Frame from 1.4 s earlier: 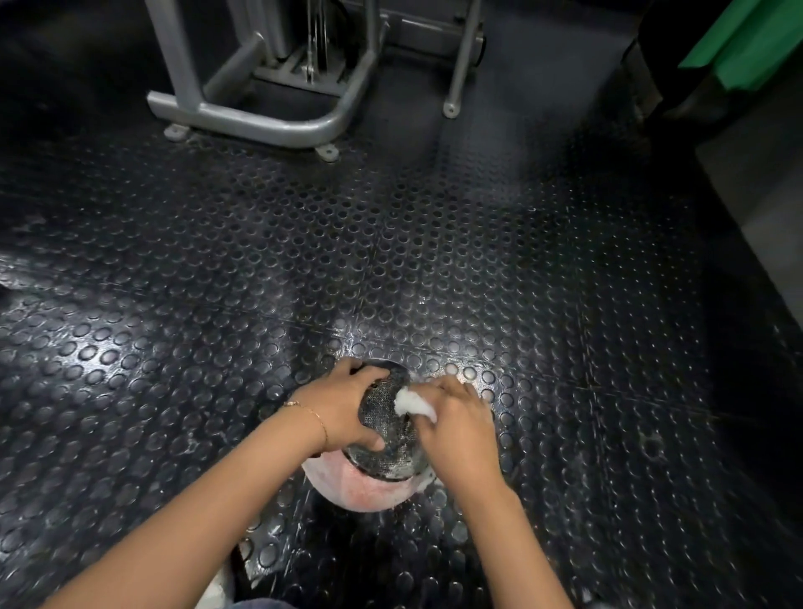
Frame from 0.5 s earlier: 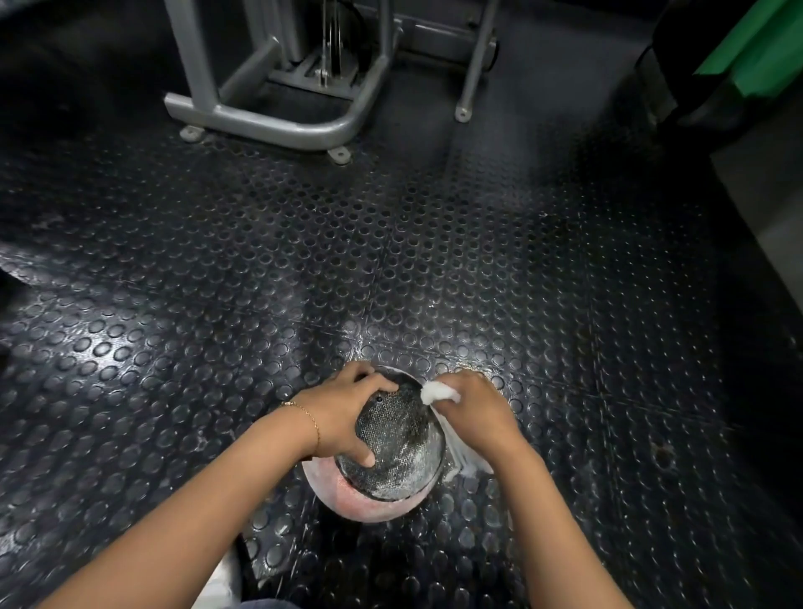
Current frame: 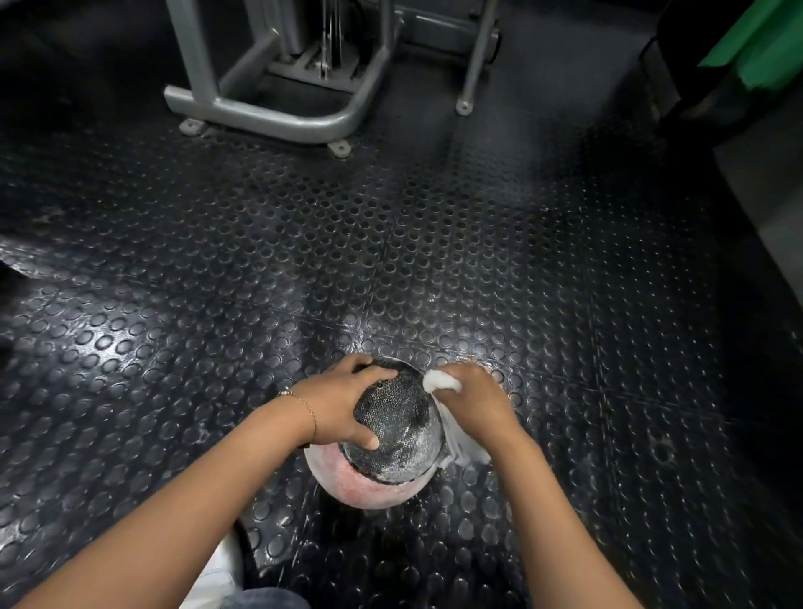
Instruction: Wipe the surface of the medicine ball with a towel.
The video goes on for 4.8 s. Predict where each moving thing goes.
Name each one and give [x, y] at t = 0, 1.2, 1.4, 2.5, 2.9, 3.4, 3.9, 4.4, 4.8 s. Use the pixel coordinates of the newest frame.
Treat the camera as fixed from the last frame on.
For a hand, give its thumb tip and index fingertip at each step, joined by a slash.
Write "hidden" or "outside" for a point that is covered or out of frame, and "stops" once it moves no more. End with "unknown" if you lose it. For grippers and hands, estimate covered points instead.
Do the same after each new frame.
orange and black medicine ball: [375, 434] [373, 423] [373, 423] [378, 425] [368, 423] [361, 417] [362, 417] stops
small white towel: [447, 401] [422, 398] [421, 389] [423, 403] [397, 422] [401, 389] [410, 397] [414, 399] [419, 420]
left hand: [379, 443]/[401, 367] [393, 416]/[383, 345] [394, 415]/[382, 344] [397, 396]/[401, 341] [374, 414]/[369, 350] [367, 397]/[352, 344] [370, 401]/[359, 345] [374, 402]/[366, 345] [370, 406]/[384, 346]
right hand: [433, 385]/[424, 375] [426, 399]/[419, 376] [424, 396]/[416, 369] [410, 405]/[412, 374] [390, 428]/[381, 399] [398, 383]/[393, 357] [406, 394]/[400, 370] [410, 392]/[405, 373] [412, 410]/[411, 388]

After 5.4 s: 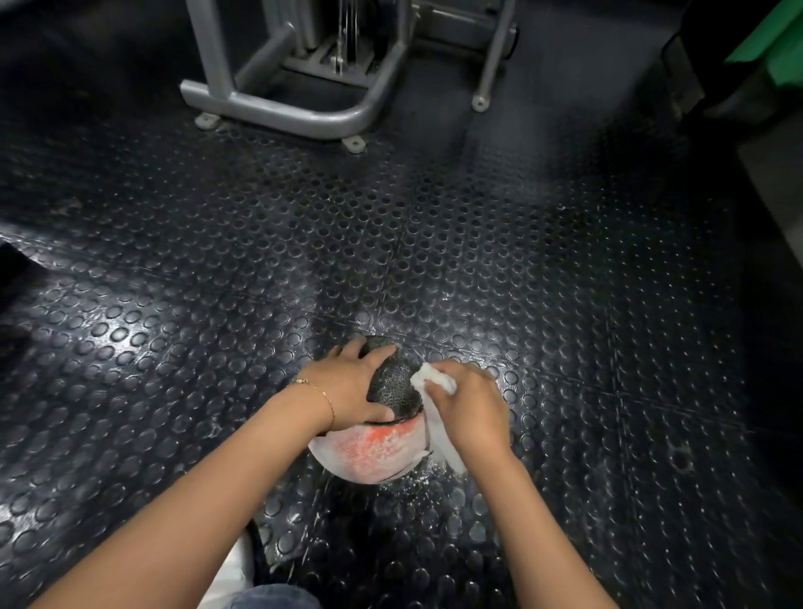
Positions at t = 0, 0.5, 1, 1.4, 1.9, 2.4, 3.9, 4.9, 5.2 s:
orange and black medicine ball: [373, 413] [369, 415] [370, 416] [370, 417] [370, 418] [372, 418] [385, 412] [389, 417] [389, 419]
small white towel: [433, 401] [430, 411] [440, 400] [439, 401] [434, 412] [433, 390] [444, 392] [431, 379] [425, 381]
left hand: [394, 414]/[396, 338] [387, 419]/[398, 343] [382, 422]/[399, 346] [378, 424]/[405, 350] [374, 424]/[413, 358] [385, 420]/[417, 350] [406, 405]/[379, 326] [413, 419]/[395, 330] [412, 423]/[398, 332]
right hand: [429, 377]/[428, 359] [422, 394]/[421, 373] [433, 378]/[427, 364] [431, 380]/[425, 363] [427, 392]/[424, 374] [429, 372]/[426, 356] [435, 382]/[435, 364] [425, 372]/[418, 363] [420, 375]/[412, 370]

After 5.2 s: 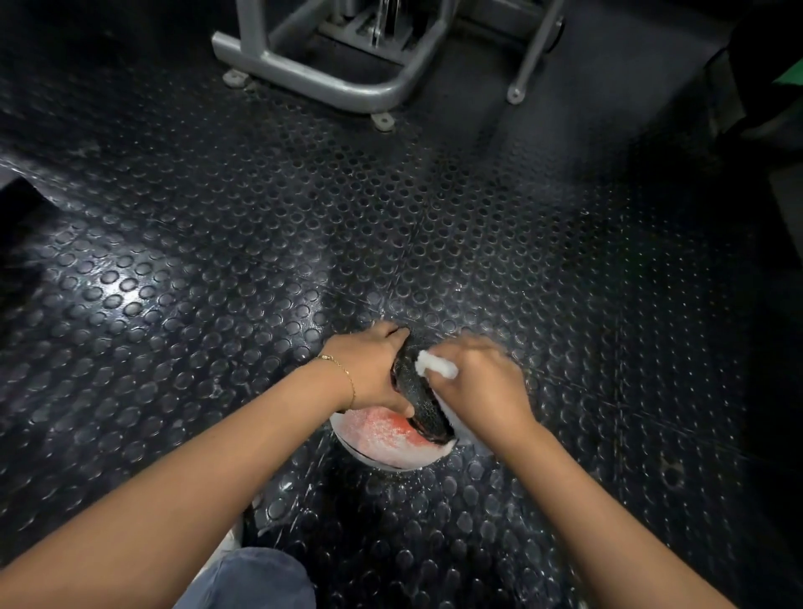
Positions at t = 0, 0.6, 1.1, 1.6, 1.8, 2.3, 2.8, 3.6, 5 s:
orange and black medicine ball: [395, 401] [409, 407] [427, 411] [428, 413] [426, 412] [432, 421] [437, 425] [441, 419] [448, 412]
small white towel: [437, 367] [460, 377] [490, 385] [474, 395] [468, 400] [490, 404] [496, 401] [504, 382] [506, 398]
left hand: [418, 407]/[413, 315] [433, 420]/[441, 325] [432, 424]/[438, 331] [436, 428]/[444, 337] [432, 427]/[444, 337] [427, 439]/[443, 344] [431, 445]/[444, 347] [451, 436]/[453, 342] [457, 419]/[462, 330]
right hand: [433, 361]/[424, 355] [455, 378]/[445, 367] [483, 381]/[474, 373] [471, 409]/[468, 402] [470, 418]/[463, 402] [480, 403]/[476, 386] [485, 386]/[480, 398] [498, 373]/[490, 365] [497, 408]/[491, 385]

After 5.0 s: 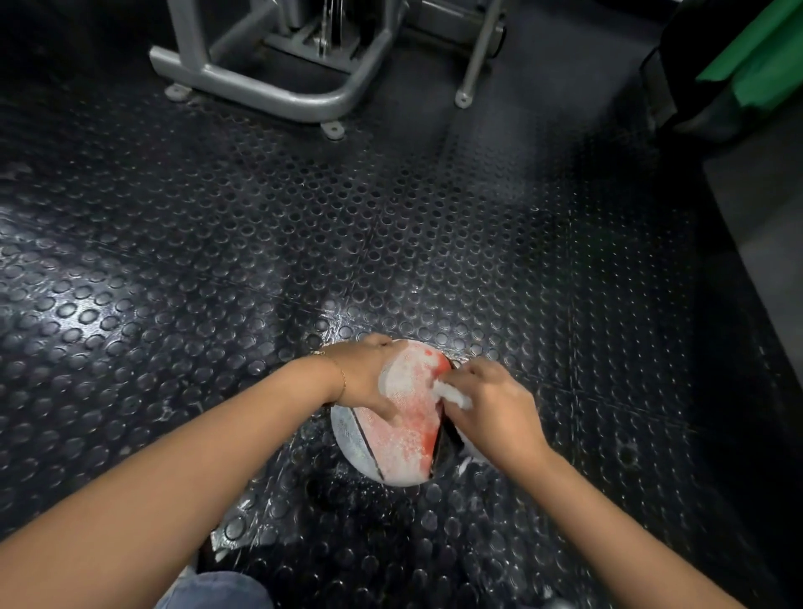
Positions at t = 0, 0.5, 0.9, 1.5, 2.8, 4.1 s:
orange and black medicine ball: [398, 413] [401, 409] [399, 409] [402, 418] [399, 439] [404, 426]
small white towel: [452, 394] [454, 382] [449, 395] [459, 384] [473, 413] [455, 414]
left hand: [405, 419]/[410, 331] [416, 411]/[410, 330] [411, 413]/[410, 329] [406, 433]/[417, 340] [391, 459]/[398, 358] [419, 421]/[404, 344]
right hand: [444, 404]/[437, 383] [447, 391]/[441, 375] [440, 406]/[438, 386] [448, 378]/[440, 364] [452, 386]/[441, 377] [447, 440]/[441, 406]

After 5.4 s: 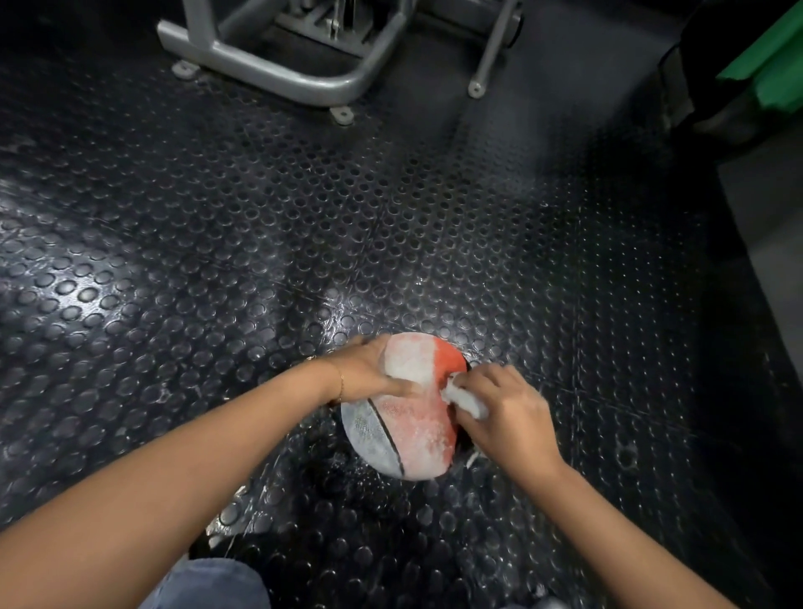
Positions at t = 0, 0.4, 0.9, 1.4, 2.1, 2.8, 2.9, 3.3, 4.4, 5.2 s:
orange and black medicine ball: [406, 407] [405, 410] [405, 414] [410, 437] [404, 436] [399, 437] [396, 437] [404, 436] [421, 426] [427, 417]
small white towel: [463, 401] [459, 399] [465, 384] [480, 403] [465, 411] [470, 413] [464, 414] [473, 401] [481, 403] [492, 397]
left hand: [430, 395]/[398, 334] [414, 398]/[392, 329] [418, 411]/[403, 331] [408, 457]/[417, 356] [392, 461]/[407, 360] [388, 459]/[403, 358] [385, 460]/[401, 359] [397, 456]/[412, 358] [444, 427]/[434, 343] [422, 443]/[440, 338]
right hand: [459, 411]/[458, 387] [453, 412]/[449, 388] [450, 362]/[445, 353] [462, 386]/[456, 376] [457, 388]/[451, 392] [442, 382]/[447, 372] [438, 398]/[438, 381] [464, 371]/[464, 384] [472, 402]/[465, 384] [483, 384]/[476, 361]

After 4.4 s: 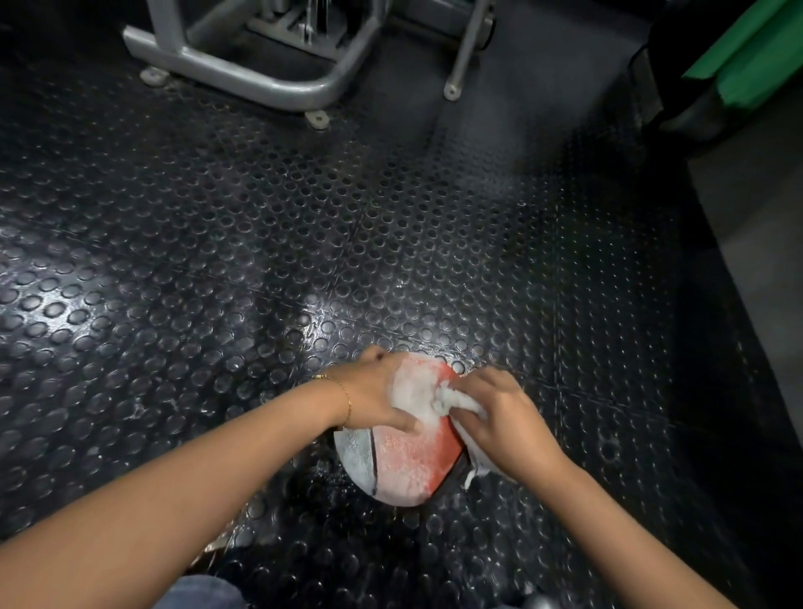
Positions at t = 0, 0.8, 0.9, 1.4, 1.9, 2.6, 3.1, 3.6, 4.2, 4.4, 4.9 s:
orange and black medicine ball: [401, 429] [407, 420] [409, 418] [407, 419] [403, 423] [404, 421] [402, 425] [404, 428] [394, 432] [394, 436] [386, 439]
small white towel: [460, 404] [471, 398] [468, 387] [455, 398] [450, 416] [450, 411] [445, 421] [463, 399] [431, 416] [455, 409] [443, 416]
left hand: [424, 430]/[412, 345] [403, 447]/[418, 340] [409, 441]/[420, 336] [404, 447]/[403, 340] [393, 453]/[409, 343] [394, 446]/[409, 339] [404, 441]/[378, 349] [401, 446]/[386, 354] [406, 455]/[386, 356] [395, 458]/[377, 351] [380, 468]/[366, 354]
right hand: [451, 403]/[444, 385] [461, 385]/[454, 362] [459, 375]/[454, 353] [447, 405]/[443, 378] [450, 430]/[444, 403] [455, 424]/[448, 397] [447, 435]/[446, 407] [457, 401]/[452, 381] [425, 428]/[421, 404] [448, 405]/[443, 382] [438, 406]/[429, 382]

